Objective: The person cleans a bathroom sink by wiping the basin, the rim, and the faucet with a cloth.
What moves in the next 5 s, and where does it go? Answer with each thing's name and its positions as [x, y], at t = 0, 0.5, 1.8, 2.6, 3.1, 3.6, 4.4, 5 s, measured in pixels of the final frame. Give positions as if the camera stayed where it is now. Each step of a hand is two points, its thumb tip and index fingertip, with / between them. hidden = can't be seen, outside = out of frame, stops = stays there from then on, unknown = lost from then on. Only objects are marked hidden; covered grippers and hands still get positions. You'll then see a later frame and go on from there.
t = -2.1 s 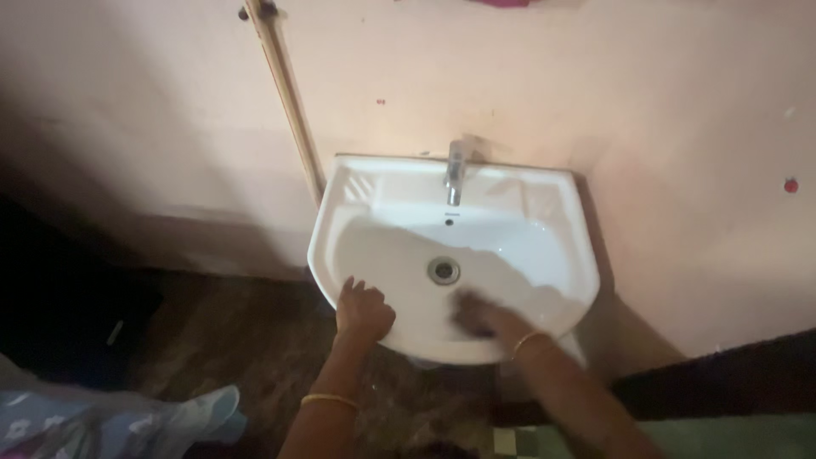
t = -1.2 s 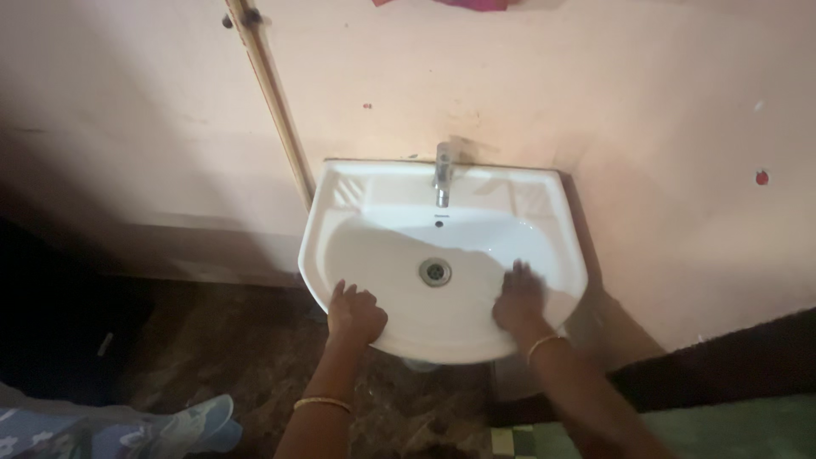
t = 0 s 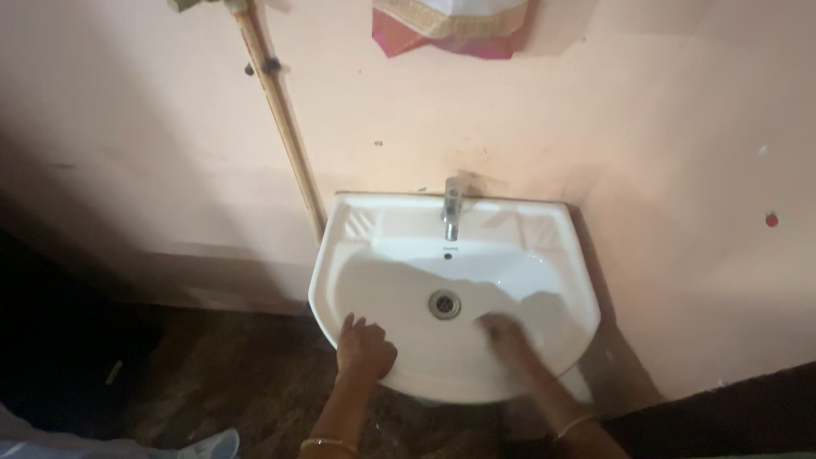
small green scouring cloth: [519, 269] [514, 230] [472, 219] [517, 223] [511, 219] [508, 219] [505, 219] [480, 219]
left hand: [386, 340]/[378, 340] [386, 335]/[381, 343] [385, 334]/[382, 341] [380, 339]/[369, 314] [375, 329]/[367, 334] stops
right hand: [484, 326]/[479, 321] [485, 241]/[508, 223] [467, 236]/[480, 214] [514, 235]/[500, 220] [512, 235]/[505, 217] [500, 237]/[504, 220] [499, 241]/[490, 219] [485, 234]/[487, 218]

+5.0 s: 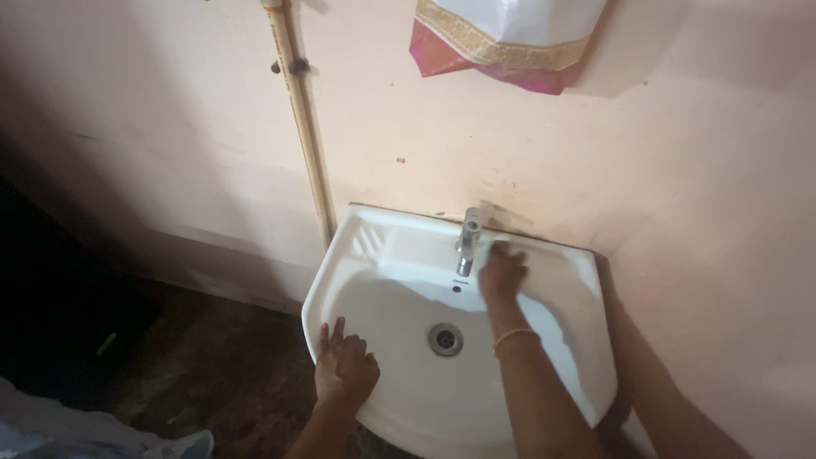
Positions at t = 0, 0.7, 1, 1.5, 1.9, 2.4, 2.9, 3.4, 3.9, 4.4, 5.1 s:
small green scouring cloth: [498, 247] [525, 253] [501, 252] [517, 251] [523, 254] [518, 254] [545, 259] [573, 262] [539, 258] [557, 267] [540, 268]
right hand: [501, 264]/[506, 247] [518, 273]/[518, 250] [502, 273]/[491, 251] [510, 274]/[507, 248] [515, 276]/[507, 251] [511, 276]/[511, 246] [541, 278]/[541, 260] [558, 271]/[562, 258] [547, 268]/[544, 260] [559, 264]/[552, 258] [554, 266]/[551, 261]

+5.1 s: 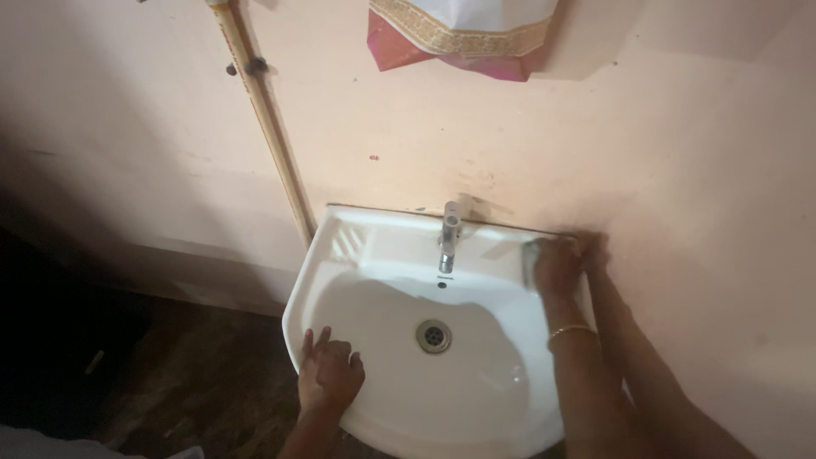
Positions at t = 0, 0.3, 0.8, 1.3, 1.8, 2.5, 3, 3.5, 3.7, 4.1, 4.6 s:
small green scouring cloth: [530, 255] [529, 244] [536, 249] [535, 248] [539, 246] [561, 249] [560, 256] [540, 255] [500, 239] [500, 243] [472, 236]
right hand: [544, 252]/[541, 247] [534, 253]/[533, 246] [542, 255]/[537, 251] [538, 253]/[536, 246] [521, 249]/[536, 242] [519, 263]/[558, 242] [511, 270]/[559, 250] [494, 270]/[540, 250] [474, 263]/[506, 234] [462, 263]/[503, 240] [451, 269]/[480, 236]

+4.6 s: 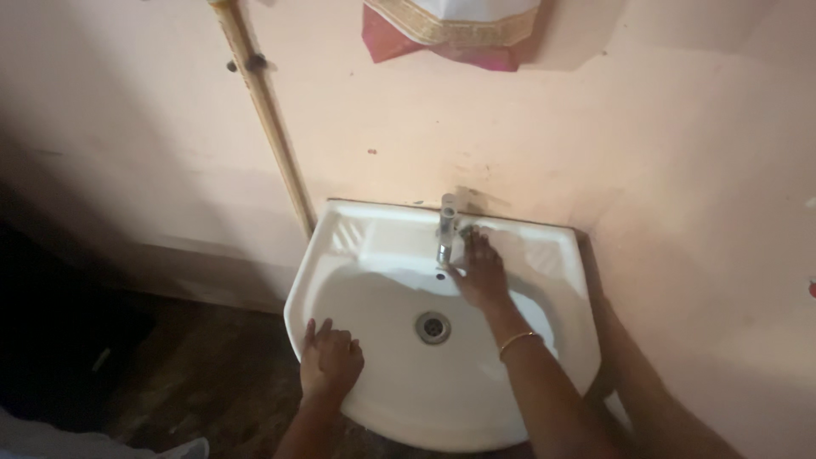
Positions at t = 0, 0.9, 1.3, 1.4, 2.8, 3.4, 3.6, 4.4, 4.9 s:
small green scouring cloth: [469, 233] [426, 251] [426, 251] [426, 251] [388, 224] [356, 230] [409, 243] [367, 237] [358, 242]
left hand: [354, 340]/[348, 344] [361, 343]/[353, 346] [366, 354]/[354, 347] [375, 346]/[366, 329] [411, 246]/[396, 220] [390, 252]/[374, 236] [432, 265]/[409, 242] [391, 250]/[363, 215] [383, 253]/[349, 219]
right hand: [449, 265]/[476, 233] [422, 289]/[446, 255] [470, 313]/[497, 281] [470, 317]/[497, 283] [454, 308]/[484, 261] stops

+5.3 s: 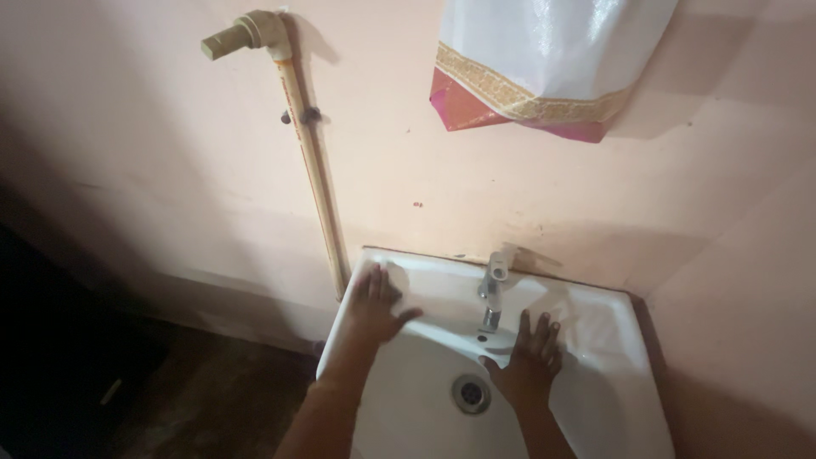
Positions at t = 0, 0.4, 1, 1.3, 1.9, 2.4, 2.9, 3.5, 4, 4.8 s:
small green scouring cloth: [380, 280] [395, 300] [382, 271] [419, 270] [385, 268] [363, 306] [375, 266] [379, 266] [439, 276] [467, 291]
left hand: [418, 315]/[394, 288] [425, 321]/[386, 278] [401, 286]/[383, 270] [429, 295]/[423, 273] [396, 294]/[386, 265] [369, 336]/[361, 303] [396, 287]/[374, 262] [404, 280]/[379, 257] [459, 303]/[443, 272] [473, 319]/[468, 290]

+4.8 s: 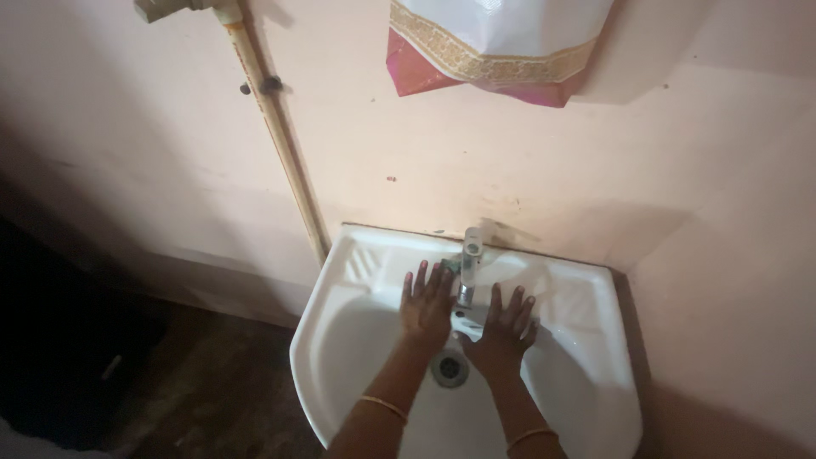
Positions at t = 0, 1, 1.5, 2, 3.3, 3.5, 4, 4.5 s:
small green scouring cloth: [449, 268] [371, 258] [384, 244] [432, 254] [455, 315] [464, 328] [472, 278] [474, 268]
left hand: [453, 296]/[450, 267] [386, 276]/[375, 254] [395, 262]/[380, 241] [437, 271]/[439, 245] [451, 325]/[459, 323] [458, 320]/[460, 317] [453, 290]/[460, 275] [460, 258]/[459, 263]
right hand: [457, 331]/[499, 285] [457, 332]/[499, 284] [453, 333]/[498, 284] [453, 334]/[495, 285] [487, 317]/[504, 296] [475, 335]/[470, 327] [481, 274]/[480, 287] [489, 266]/[486, 276]

